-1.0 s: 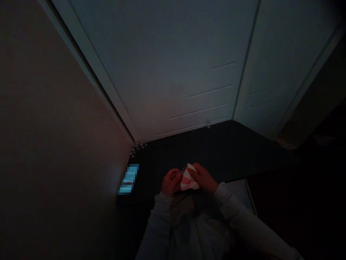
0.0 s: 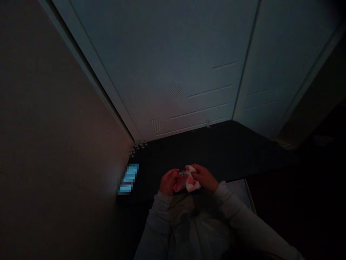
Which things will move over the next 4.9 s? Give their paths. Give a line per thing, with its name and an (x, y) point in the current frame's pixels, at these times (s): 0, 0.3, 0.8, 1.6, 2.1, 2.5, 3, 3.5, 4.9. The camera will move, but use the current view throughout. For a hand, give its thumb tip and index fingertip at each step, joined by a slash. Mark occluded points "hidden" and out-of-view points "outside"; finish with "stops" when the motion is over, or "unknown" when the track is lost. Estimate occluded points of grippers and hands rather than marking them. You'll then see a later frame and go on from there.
left hand: (176, 172)/(179, 171) (176, 172)/(179, 170) (176, 172)/(178, 170) (176, 172)/(177, 171) (177, 172)/(178, 171) (175, 173)/(174, 172) (181, 178)/(177, 173) (181, 178)/(179, 173) (184, 181)/(181, 175)
right hand: (191, 174)/(186, 169) (192, 174)/(187, 170) (191, 169)/(194, 166) (190, 177)/(185, 174) (191, 177)/(187, 175) (192, 170)/(189, 166) (189, 172)/(186, 167) (189, 173)/(189, 170) (195, 164)/(194, 167)

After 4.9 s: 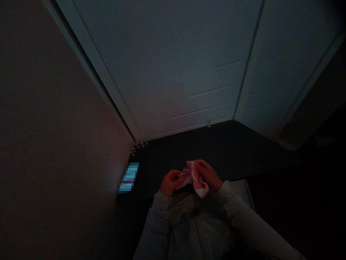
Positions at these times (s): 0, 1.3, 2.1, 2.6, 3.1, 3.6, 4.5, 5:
pink and white striped cloth: (197, 180) (191, 182) stops
right hand: (196, 164)/(194, 166) (188, 174)/(185, 172) (188, 174)/(187, 167) (187, 174)/(186, 172) (186, 174)/(190, 174) (184, 177)/(189, 174) (187, 173)/(189, 174) (188, 174)/(191, 175)

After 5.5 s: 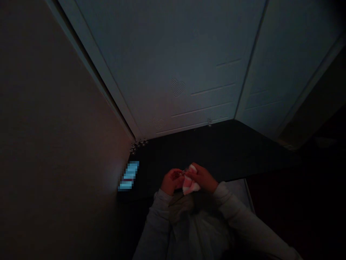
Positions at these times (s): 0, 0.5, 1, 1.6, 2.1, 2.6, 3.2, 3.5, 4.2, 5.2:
left hand: (184, 178)/(182, 172) (182, 175)/(181, 172) (179, 172)/(180, 171) (180, 172)/(179, 170) (181, 175)/(178, 167) (185, 178)/(182, 174) (185, 177)/(183, 175) (183, 176)/(183, 173) (181, 174)/(183, 172) (178, 172)/(180, 169)

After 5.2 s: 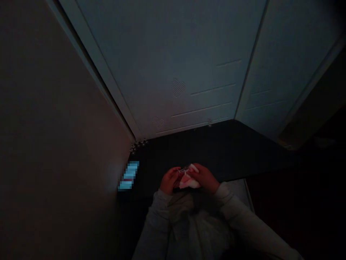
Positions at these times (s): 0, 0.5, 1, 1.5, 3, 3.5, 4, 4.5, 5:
pink and white striped cloth: (189, 178) (189, 178) (189, 178) (189, 179) (188, 180) (188, 171) (200, 163) (196, 167) (197, 168)
left hand: (178, 172)/(180, 169) (181, 176)/(178, 167) (180, 172)/(178, 168) (181, 173)/(178, 169) (182, 178)/(179, 171) (178, 172)/(178, 167) (175, 169)/(174, 167) (148, 163)/(135, 165) (146, 162)/(146, 160)
right hand: (189, 172)/(189, 173) (189, 171)/(191, 173) (189, 172)/(190, 173) (189, 173)/(192, 173) (188, 171)/(185, 168) (193, 160)/(193, 164) (209, 152)/(205, 156) (202, 156)/(201, 157) (202, 156)/(200, 158)

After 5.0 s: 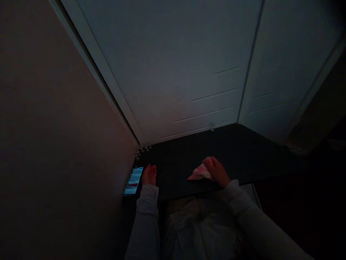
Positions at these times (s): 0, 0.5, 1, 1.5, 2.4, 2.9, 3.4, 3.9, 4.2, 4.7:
pink and white striped cloth: (201, 173) (198, 173) (193, 176) (192, 181) (194, 182) (194, 184) stops
small clear stemmed glass: hidden (196, 167) (187, 170) (186, 172) stops
left hand: (151, 167)/(151, 165) (183, 171)/(184, 168) (184, 174)/(181, 168) (185, 176)/(182, 170) (188, 180)/(184, 176) (186, 178)/(185, 176) (186, 178)/(183, 174) stops
right hand: (205, 161)/(204, 163) (202, 163)/(200, 160) (194, 168)/(192, 163) (192, 173)/(189, 166) (194, 170)/(189, 171) (191, 172)/(193, 176) (193, 171)/(189, 172) (191, 172)/(192, 175) (192, 172)/(190, 171) (191, 176)/(189, 169)

